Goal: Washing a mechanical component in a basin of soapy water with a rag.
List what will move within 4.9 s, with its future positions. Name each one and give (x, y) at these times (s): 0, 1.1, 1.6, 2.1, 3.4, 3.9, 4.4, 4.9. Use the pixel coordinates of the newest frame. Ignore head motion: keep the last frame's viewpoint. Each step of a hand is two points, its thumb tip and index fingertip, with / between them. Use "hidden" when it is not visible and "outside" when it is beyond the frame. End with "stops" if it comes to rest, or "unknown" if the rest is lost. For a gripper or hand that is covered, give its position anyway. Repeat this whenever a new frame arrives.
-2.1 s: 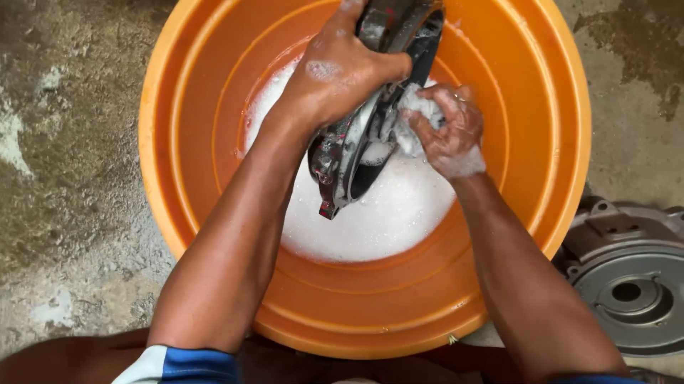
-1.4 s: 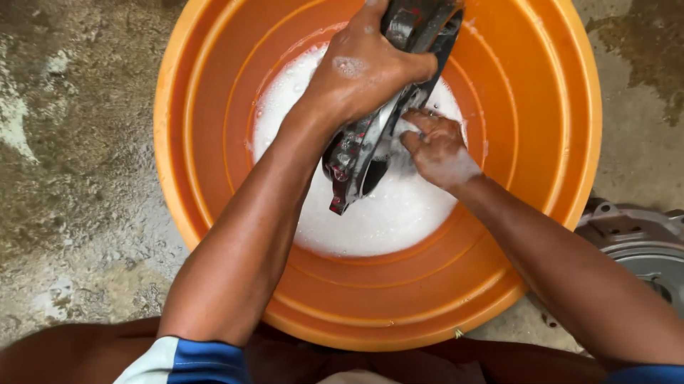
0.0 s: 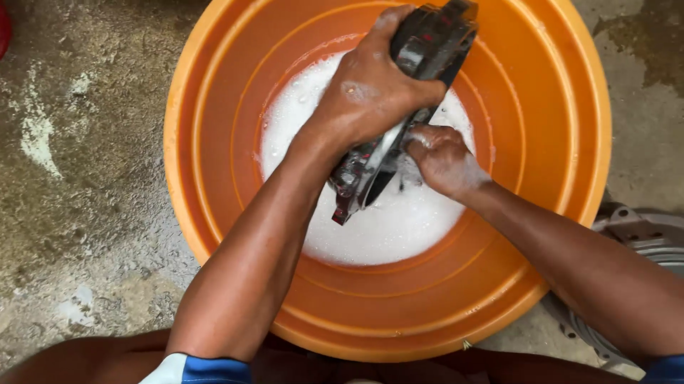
dark round metal housing: (398, 115) (400, 108) (396, 116) (397, 116) (406, 117) (412, 113) stops
soapy grey rag: (408, 162) (407, 147) (397, 168) (428, 166) (411, 152) (426, 143) (433, 150) (440, 112)
left hand: (432, 96)/(413, 16) (419, 99)/(408, 18) (422, 103)/(419, 21) (435, 94)/(414, 15) (427, 99)/(426, 22) (436, 106)/(440, 18) (425, 99)/(413, 17) (440, 93)/(418, 9)
right hand: (415, 145)/(414, 137) (416, 147)/(408, 136) (434, 136)/(413, 129) (433, 150)/(418, 139) (418, 144)/(419, 127) (479, 118)/(461, 118) (449, 180)/(436, 170) (448, 108)/(435, 93)

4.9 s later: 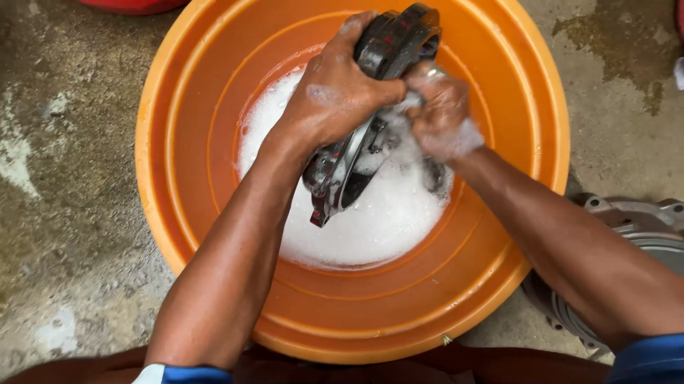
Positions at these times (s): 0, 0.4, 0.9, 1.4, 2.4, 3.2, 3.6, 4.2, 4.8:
dark round metal housing: (372, 115) (368, 114) (366, 113) (371, 116) (364, 117) (376, 136) (360, 169) (383, 131) (355, 130)
soapy grey rag: (404, 115) (402, 125) (409, 112) (401, 149) (418, 163) hidden hidden hidden hidden
left hand: (395, 97)/(368, 19) (399, 98)/(382, 25) (408, 91)/(389, 19) (407, 65)/(380, 20) (375, 61)/(356, 26) (379, 60)/(365, 53) (390, 157)/(377, 107) (398, 119)/(389, 76) (341, 103)/(338, 76)
right hand: (412, 111)/(396, 97) (417, 121)/(402, 104) (420, 99)/(421, 84) (402, 130)/(399, 126) (412, 169)/(421, 154) (383, 169)/(395, 144) (403, 127)/(401, 131) (441, 86)/(445, 74) (397, 61)/(413, 55)

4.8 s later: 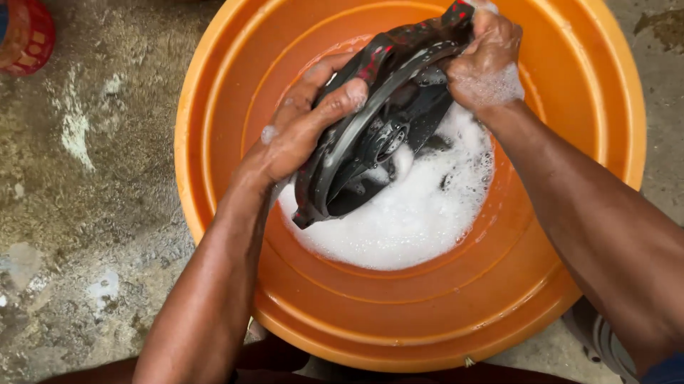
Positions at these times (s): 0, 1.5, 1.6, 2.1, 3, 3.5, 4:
dark round metal housing: (379, 123) (354, 131) (354, 132) (359, 127) (371, 120) (374, 122) (382, 126)
soapy grey rag: hidden (432, 123) (429, 117) (427, 70) (441, 78) (421, 118) (446, 94)
left hand: (361, 98)/(363, 64) (364, 60)/(354, 52) (355, 61)/(344, 50) (378, 69)/(368, 36) (414, 56)/(401, 38) (409, 56)/(397, 19) (416, 60)/(400, 20)
right hand: (435, 45)/(454, 37) (433, 122)/(438, 105) (432, 113)/(434, 98) (432, 58)/(454, 65) (435, 94)/(443, 70) (428, 104)/(438, 82) (440, 88)/(456, 72)

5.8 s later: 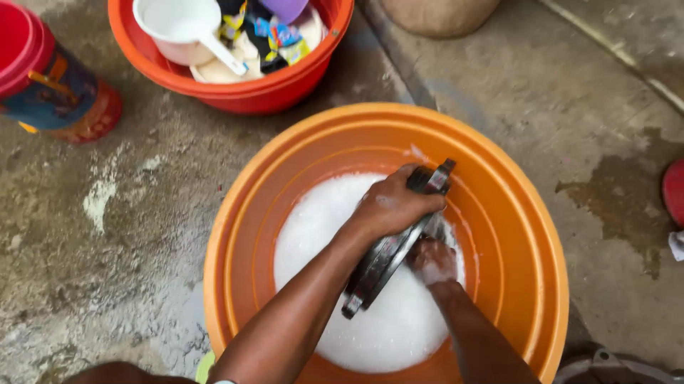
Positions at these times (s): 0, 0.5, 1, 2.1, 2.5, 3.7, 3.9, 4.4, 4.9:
dark round metal housing: (398, 239) (404, 225) (414, 221) (417, 211) (415, 218) (422, 225) (420, 228) (416, 211) (414, 211)
soapy grey rag: (427, 235) (410, 253) (439, 222) hidden hidden (440, 229) (407, 234) hidden hidden
left hand: (458, 202)/(423, 171) (456, 196)/(423, 159) (454, 198)/(431, 159) (478, 189)/(440, 157) (463, 190)/(438, 150) (424, 195)/(432, 185) (435, 200)/(431, 172) (455, 191)/(443, 154) (455, 190)/(437, 150)
right hand: (414, 253)/(414, 256) (406, 256)/(404, 246) (440, 224)/(439, 216) (435, 228)/(429, 221) (415, 243)/(417, 246) (447, 236)/(447, 235) (414, 242)/(415, 238) (404, 240)/(404, 242) (414, 243)/(416, 245)

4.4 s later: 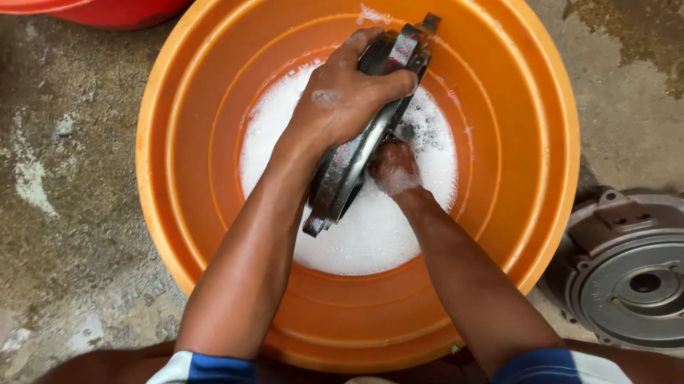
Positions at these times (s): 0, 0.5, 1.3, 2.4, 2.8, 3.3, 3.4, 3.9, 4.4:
dark round metal housing: (366, 128) (364, 129) (353, 136) (360, 142) (360, 136) (353, 143) (359, 159) (364, 121) (353, 137)
left hand: (405, 88)/(384, 38) (404, 87)/(376, 34) (388, 89)/(373, 46) (396, 95)/(371, 48) (400, 94)/(381, 48) (395, 97)/(376, 55) (408, 102)/(379, 69) (425, 65)/(385, 32) (414, 71)/(371, 39)
right hand: (376, 158)/(377, 160) (387, 158)/(391, 160) (373, 177)/(368, 172) (371, 178)/(373, 170) (371, 173)/(366, 164) (389, 157)/(383, 140) (401, 138)/(401, 128) (393, 143)/(391, 144) (409, 129)/(406, 119)

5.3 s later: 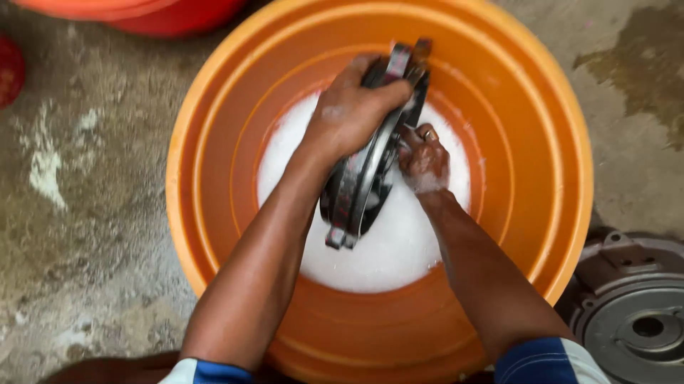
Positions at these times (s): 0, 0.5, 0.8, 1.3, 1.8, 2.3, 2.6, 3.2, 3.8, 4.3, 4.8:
dark round metal housing: (374, 147) (370, 150) (364, 147) (374, 144) (371, 146) (374, 164) (356, 176) (346, 186) (353, 173) (353, 165) (356, 171)
soapy grey rag: (406, 137) (398, 159) (388, 152) (397, 154) (391, 151) (402, 172) (394, 177) (386, 204) (396, 187) (406, 186) (418, 190)
left hand: (400, 103)/(383, 76) (392, 99)/(381, 69) (388, 102)/(380, 71) (387, 99)/(382, 67) (393, 95)/(383, 64) (420, 108)/(390, 74) (409, 114)/(377, 80) (400, 129)/(368, 91) (413, 128)/(382, 90) (390, 131)/(378, 89) (395, 135)/(391, 105)
right hand: (404, 161)/(399, 141) (396, 157)/(393, 141) (398, 153)/(394, 134) (399, 141)/(404, 129) (394, 144)/(396, 131) (399, 150)/(398, 130) (398, 158)/(393, 142) (390, 177)/(380, 171) (406, 146)/(399, 142) (416, 144)/(411, 142) (419, 148)/(411, 144)

